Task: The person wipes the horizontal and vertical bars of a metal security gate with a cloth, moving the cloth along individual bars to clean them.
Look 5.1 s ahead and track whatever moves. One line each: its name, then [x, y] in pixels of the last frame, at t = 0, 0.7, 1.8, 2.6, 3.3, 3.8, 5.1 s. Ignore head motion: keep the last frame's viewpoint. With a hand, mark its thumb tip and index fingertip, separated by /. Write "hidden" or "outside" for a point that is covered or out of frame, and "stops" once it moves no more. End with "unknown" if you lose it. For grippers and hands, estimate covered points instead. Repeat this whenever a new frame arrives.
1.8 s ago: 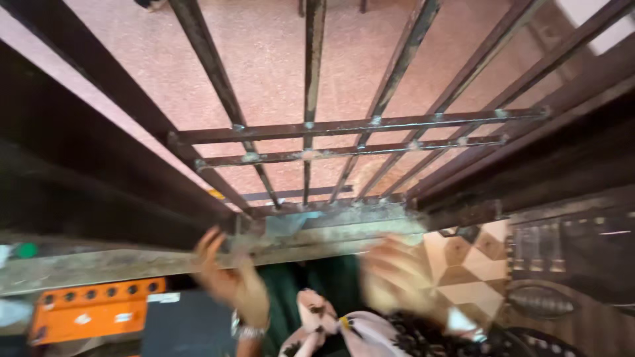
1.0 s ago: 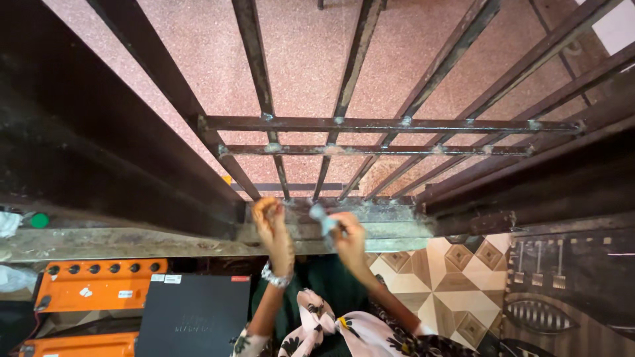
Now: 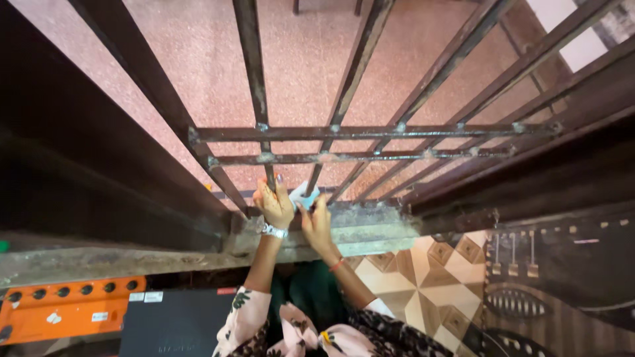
light blue cloth: [305, 196] [338, 188] [353, 218] [376, 208] [328, 223] [301, 212] [318, 219]
left hand: [281, 180]/[277, 177] [278, 191]/[275, 189] [258, 199]/[248, 190] [257, 188]/[249, 185] [257, 187]/[254, 185] stops
right hand: [300, 203]/[308, 199] [345, 199]/[338, 192] [355, 233]/[354, 225] [375, 221]/[374, 216] [332, 241]/[333, 231] [291, 248]/[295, 224] [312, 252]/[315, 227]

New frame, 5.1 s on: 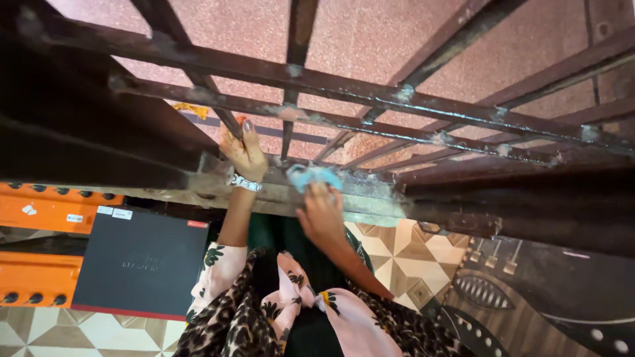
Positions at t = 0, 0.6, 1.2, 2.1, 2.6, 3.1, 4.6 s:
light blue cloth: [314, 178] [319, 181] [324, 183] [354, 186] [370, 187] [278, 153] [263, 172]
left hand: [249, 124]/[247, 120] [240, 118]/[246, 123] [247, 121]/[248, 121] [246, 119]/[241, 115] [252, 130]/[251, 128] [260, 143]/[253, 128] [265, 136]/[261, 132]
right hand: [299, 212]/[308, 186] [265, 216]/[257, 187] [298, 218]/[311, 188] [247, 201]/[245, 180] [333, 208]/[356, 179] [257, 210]/[260, 174] [251, 210]/[252, 172]

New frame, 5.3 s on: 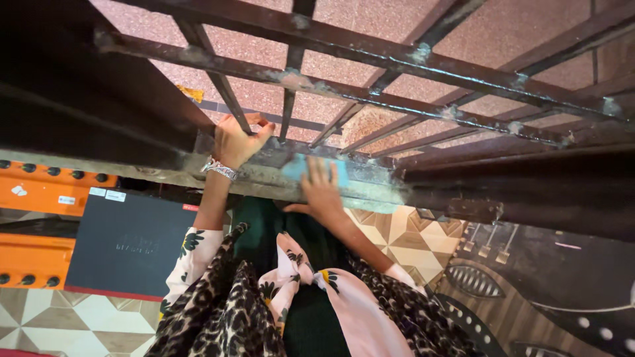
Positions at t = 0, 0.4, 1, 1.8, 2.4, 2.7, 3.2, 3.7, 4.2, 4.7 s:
light blue cloth: [315, 171] [256, 158] [370, 180] [286, 168] [286, 156] [255, 167] [344, 176] [286, 164] [369, 182] [269, 163]
left hand: [270, 127]/[264, 127] [273, 142]/[273, 120] [276, 147]/[276, 120] [272, 146]/[253, 99] [278, 140]/[248, 93] [274, 141]/[253, 99] [266, 123]/[265, 121] stops
right hand: [286, 212]/[304, 173] [231, 192]/[231, 156] [328, 189]/[364, 168] [267, 205]/[270, 168] [252, 186]/[274, 151] [243, 202]/[239, 163] [310, 194]/[338, 169] [260, 192]/[277, 155] [328, 189]/[364, 171] [229, 189]/[232, 167]

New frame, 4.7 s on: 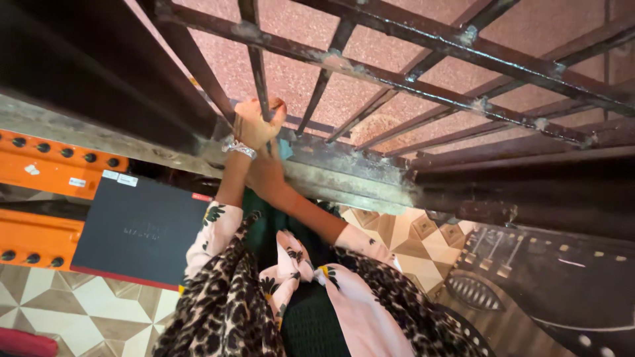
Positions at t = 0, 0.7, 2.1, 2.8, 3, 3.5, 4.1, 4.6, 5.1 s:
light blue cloth: [282, 150] [371, 174] [382, 169] [320, 157] [303, 153] [347, 162] [291, 151] [373, 172] [352, 165]
right hand: [240, 173]/[245, 150] [336, 186]/[370, 160] [345, 173]/[369, 155] [251, 171]/[260, 142] [283, 180]/[295, 143] [316, 185]/[341, 160] [263, 174]/[276, 149] [349, 187]/[374, 160] [254, 168]/[270, 154]

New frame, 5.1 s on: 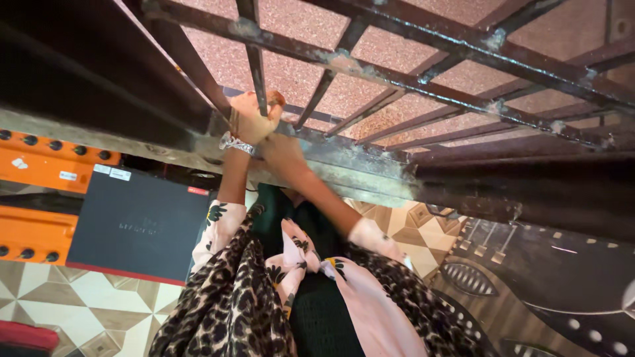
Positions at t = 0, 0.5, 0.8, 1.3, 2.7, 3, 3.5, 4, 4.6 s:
light blue cloth: [351, 160] [330, 154] [374, 161] hidden hidden [345, 163] [332, 155] [291, 155] [346, 159]
right hand: [251, 165]/[267, 151] [307, 174]/[328, 153] [347, 172]/[365, 151] [245, 168]/[249, 146] [260, 179]/[258, 146] [322, 193]/[343, 164] [298, 191]/[324, 146] [269, 193]/[277, 146] [310, 182]/[338, 152]

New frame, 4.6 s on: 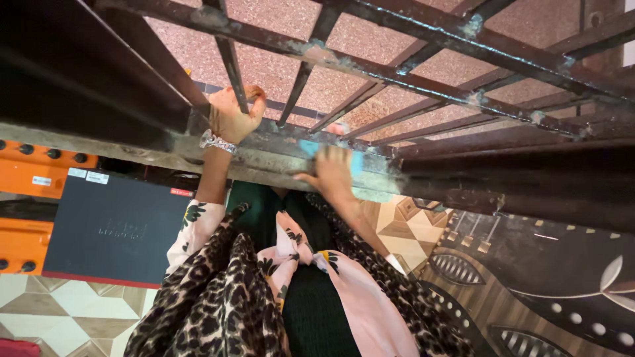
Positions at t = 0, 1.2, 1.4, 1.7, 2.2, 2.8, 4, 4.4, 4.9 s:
light blue cloth: [330, 155] [347, 156] [292, 144] [272, 143] [321, 155] [326, 157] [355, 167] [329, 159] [260, 154]
left hand: [261, 95]/[261, 95] [261, 95]/[261, 95] [262, 95]/[262, 95] [261, 96]/[261, 97] [262, 97]/[264, 97] [262, 99]/[263, 100] [273, 129]/[276, 89] [270, 126]/[282, 90] [266, 128]/[273, 97]
right hand: [295, 179]/[322, 148] [306, 177]/[336, 145] [259, 181]/[278, 136] [236, 176]/[242, 143] [292, 176]/[314, 147] [291, 178]/[318, 146] [318, 184]/[345, 154] [291, 187]/[308, 157] [240, 188]/[241, 145]

